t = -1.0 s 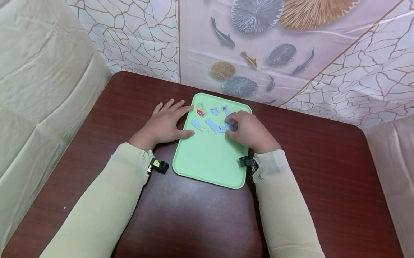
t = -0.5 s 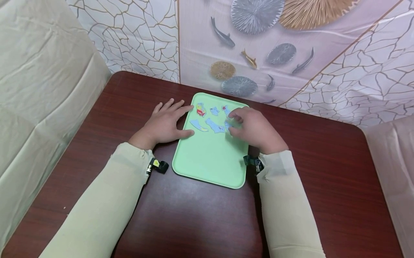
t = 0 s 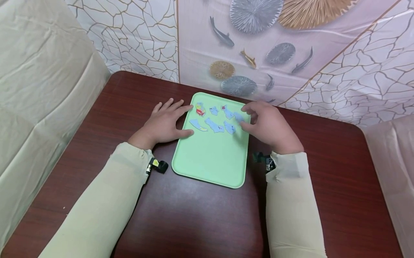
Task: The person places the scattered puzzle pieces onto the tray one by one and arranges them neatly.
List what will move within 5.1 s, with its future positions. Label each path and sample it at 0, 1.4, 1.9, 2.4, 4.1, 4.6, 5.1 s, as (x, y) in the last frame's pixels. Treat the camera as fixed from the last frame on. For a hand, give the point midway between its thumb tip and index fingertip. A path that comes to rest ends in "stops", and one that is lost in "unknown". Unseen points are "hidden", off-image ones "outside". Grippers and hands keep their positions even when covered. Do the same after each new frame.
small pale yellow puzzle piece: hidden (259, 127) (260, 126) (259, 127) (252, 126) (242, 129) (239, 131)
right hand: (246, 118) (263, 125) (262, 127) (262, 128) (257, 129) (248, 132) (245, 135)

